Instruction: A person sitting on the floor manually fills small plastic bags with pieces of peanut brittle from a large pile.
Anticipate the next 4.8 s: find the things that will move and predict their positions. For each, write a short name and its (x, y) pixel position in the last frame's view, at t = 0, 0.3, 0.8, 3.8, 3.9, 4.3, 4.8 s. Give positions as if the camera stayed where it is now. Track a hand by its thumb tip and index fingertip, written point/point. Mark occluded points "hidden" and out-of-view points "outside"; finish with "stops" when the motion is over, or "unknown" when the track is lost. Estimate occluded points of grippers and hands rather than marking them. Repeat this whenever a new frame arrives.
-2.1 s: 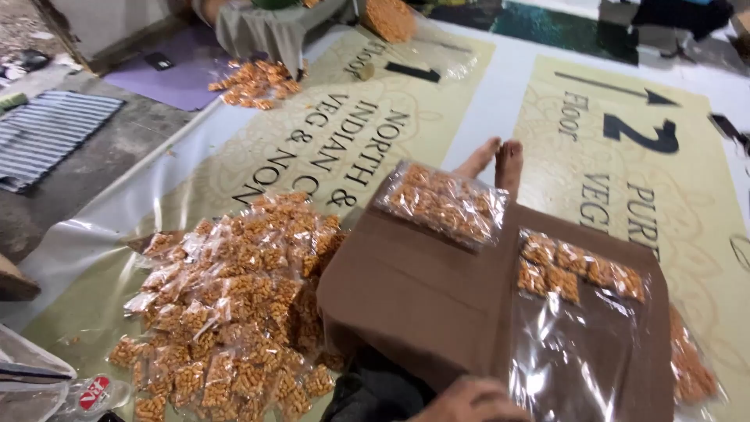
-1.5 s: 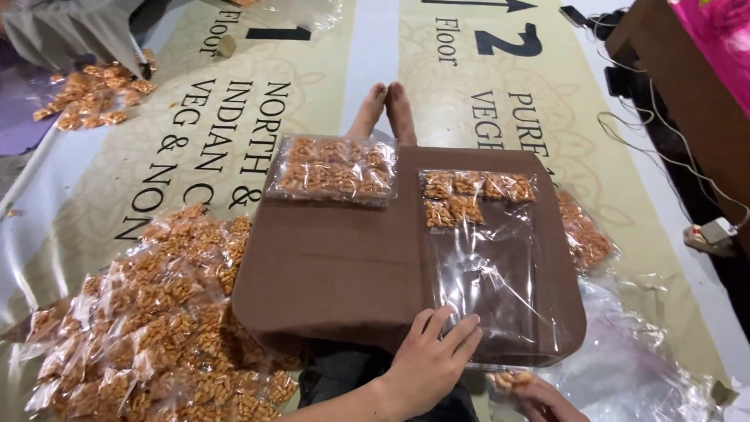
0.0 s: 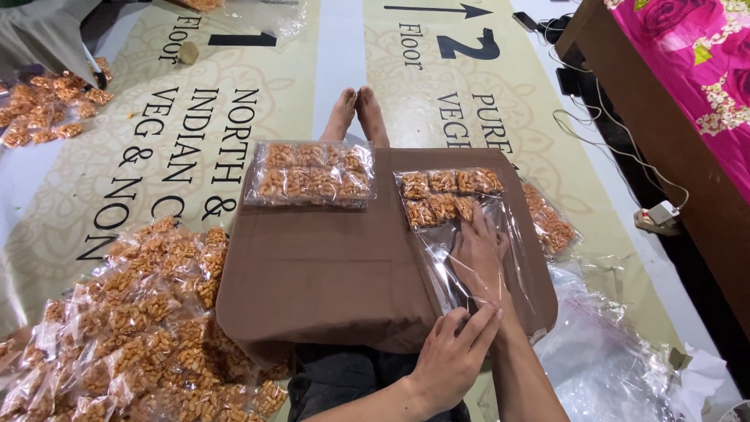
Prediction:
small peanut brittle packet: hidden hidden hidden (114, 326) (170, 336) (305, 375) (359, 362)
left hand: (483, 347)/(498, 311) (482, 350)/(497, 313) (478, 349)/(495, 314) (92, 323)/(91, 319) (140, 329)/(136, 317) (301, 345)/(298, 334) (350, 349)/(346, 336)
right hand: (459, 237)/(459, 226) (456, 233)/(457, 219) (455, 237)/(458, 210) unknown

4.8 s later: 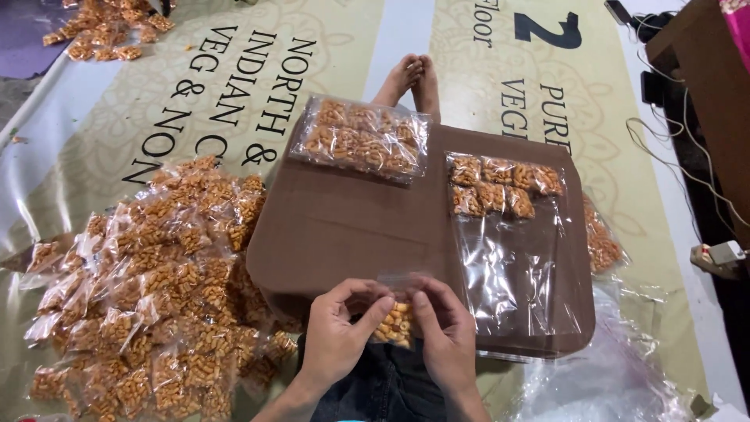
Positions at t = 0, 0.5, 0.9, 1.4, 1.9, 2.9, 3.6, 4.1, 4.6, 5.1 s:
large clear bag of brittle packets: (513, 246) (513, 246) (513, 246) (513, 246) (531, 245) (531, 240) stops
small peanut brittle packet: (395, 322) (436, 350) (495, 373) (548, 385) (549, 362) (562, 226) (568, 213) (566, 208) stops
left hand: (390, 308)/(387, 295) (428, 333)/(433, 324) (483, 367)/(494, 363) (537, 372)/(542, 364) (502, 349)/(525, 315) (533, 355)/(553, 326) (536, 355)/(555, 331) (534, 357)/(557, 330) (526, 360)/(556, 331) (525, 359)/(558, 331)
right hand: (418, 299)/(411, 278) (450, 336)/(435, 324) (534, 381)/(491, 371) (566, 413)/(554, 400) (560, 407)/(541, 374) (522, 252)/(550, 232) (528, 227)/(553, 216) (539, 222)/(553, 218) (546, 221)/(551, 220) (534, 217)/(553, 197)

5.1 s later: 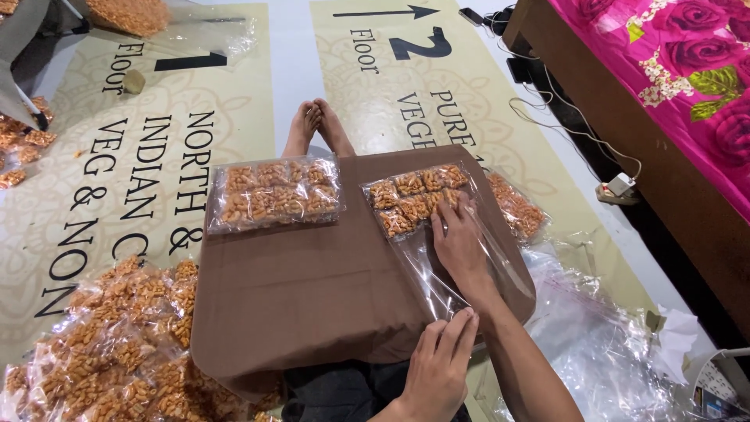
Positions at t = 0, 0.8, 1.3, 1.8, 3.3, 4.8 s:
large clear bag of brittle packets: (439, 234) (441, 236) (435, 248) (426, 277) (414, 227) (435, 244)
small peanut brittle packet: (434, 203) (434, 203) (438, 215) (433, 242) hidden hidden
small peanut brittle packet: (455, 199) (461, 196) (464, 212) (460, 242) hidden hidden
left hand: (460, 353)/(475, 316) (453, 356)/(470, 329) (432, 361)/(446, 353) (361, 369)/(376, 356) (365, 234)/(361, 240) (388, 230)/(389, 209)
right hand: (434, 218)/(443, 195) (425, 229)/(436, 198) (464, 380)/(456, 338) (509, 335)/(511, 293) (467, 223)/(475, 246) (478, 217)/(474, 204)

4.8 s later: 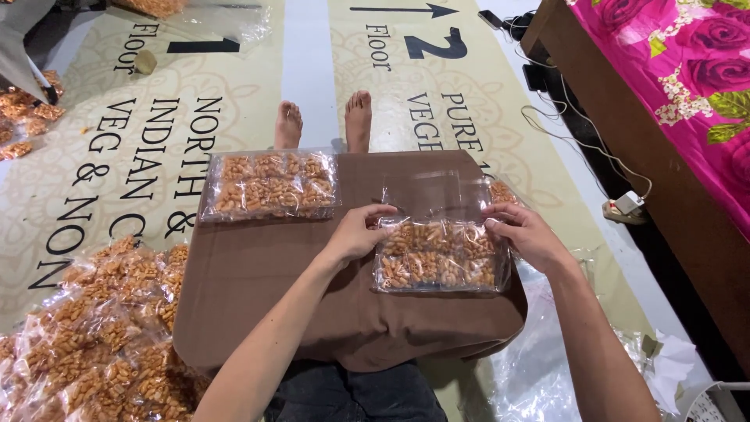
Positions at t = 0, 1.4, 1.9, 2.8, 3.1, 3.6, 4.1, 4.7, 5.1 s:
large clear bag of brittle packets: (439, 251) (394, 276) (328, 279) (258, 175) (267, 177) (259, 194) (265, 192) stops
left hand: (392, 234)/(395, 212) (321, 257)/(317, 244) (266, 286)/(229, 253) (191, 157)/(175, 137) (208, 163)/(197, 149) (264, 188)/(251, 167) (265, 191)/(260, 163) stops
right hand: (486, 227)/(483, 213) (438, 253)/(441, 250) (364, 249)/(377, 233) (293, 140)/(301, 133) (301, 147)/(314, 145) (283, 167)/(300, 150) (262, 172)/(269, 162) stops

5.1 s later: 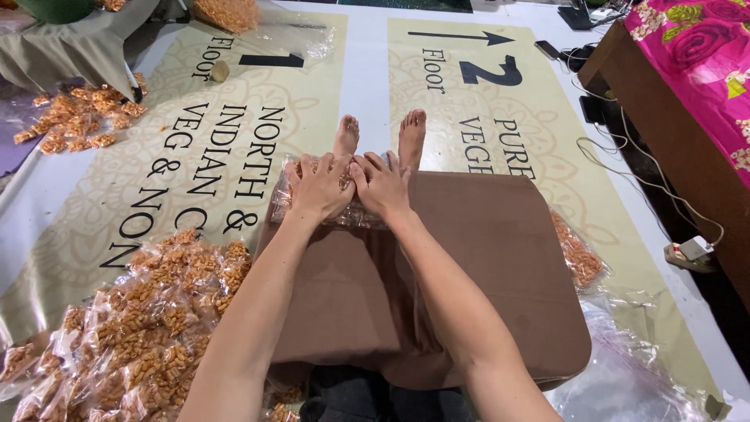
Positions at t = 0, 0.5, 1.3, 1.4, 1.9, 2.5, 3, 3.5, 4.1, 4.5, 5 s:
empty clear plastic bag: hidden hidden hidden hidden hidden hidden outside (529, 279) (496, 298) (503, 308) (555, 237)
left hand: (353, 182)/(347, 159) (356, 179)/(349, 162) (358, 183)/(351, 162) (359, 183)/(351, 161) (366, 173)/(350, 153) (457, 356)/(455, 303) outside/(490, 394) (510, 405)/(476, 329) (431, 361)/(429, 337) (419, 335)/(410, 306) (445, 189)/(440, 168)
right hand: (354, 166)/(355, 160) (356, 167)/(358, 163) (357, 168)/(358, 162) (358, 168)/(359, 161) (545, 195)/(548, 166) (613, 388)/(622, 384) outside/(745, 367) (505, 250)/(509, 226) (556, 261)/(569, 242) (599, 269)/(593, 262) (703, 319)/(713, 311)

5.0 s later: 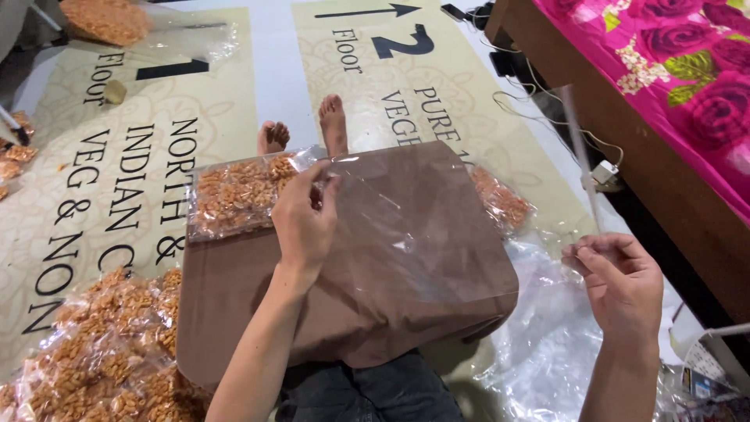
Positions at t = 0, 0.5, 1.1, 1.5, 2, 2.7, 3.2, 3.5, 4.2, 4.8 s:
empty clear plastic bag: (457, 205) (456, 207) (401, 235) (389, 247) (386, 240) (380, 241) (380, 241) (380, 241) (378, 251) (373, 257)
small peanut brittle packet: hidden hidden hidden hidden hidden hidden (49, 352) (43, 351) (333, 385) (353, 391)
left hand: (337, 181)/(324, 161) (342, 174)/(318, 127) (367, 308)/(374, 291) (363, 311)/(367, 303) (358, 330)/(356, 325) (37, 351)/(11, 341) (39, 349)/(33, 345) (24, 352)/(42, 349) (336, 367)/(334, 352) (380, 410)/(351, 379)
right hand: (591, 254)/(598, 244) (542, 280)/(555, 280) (455, 302)/(445, 306) (429, 351)/(416, 338) (395, 316)/(385, 269) (380, 316)/(387, 280) (392, 312)/(395, 272) (385, 317)/(378, 277) (377, 339)/(358, 312) (369, 419)/(367, 369)

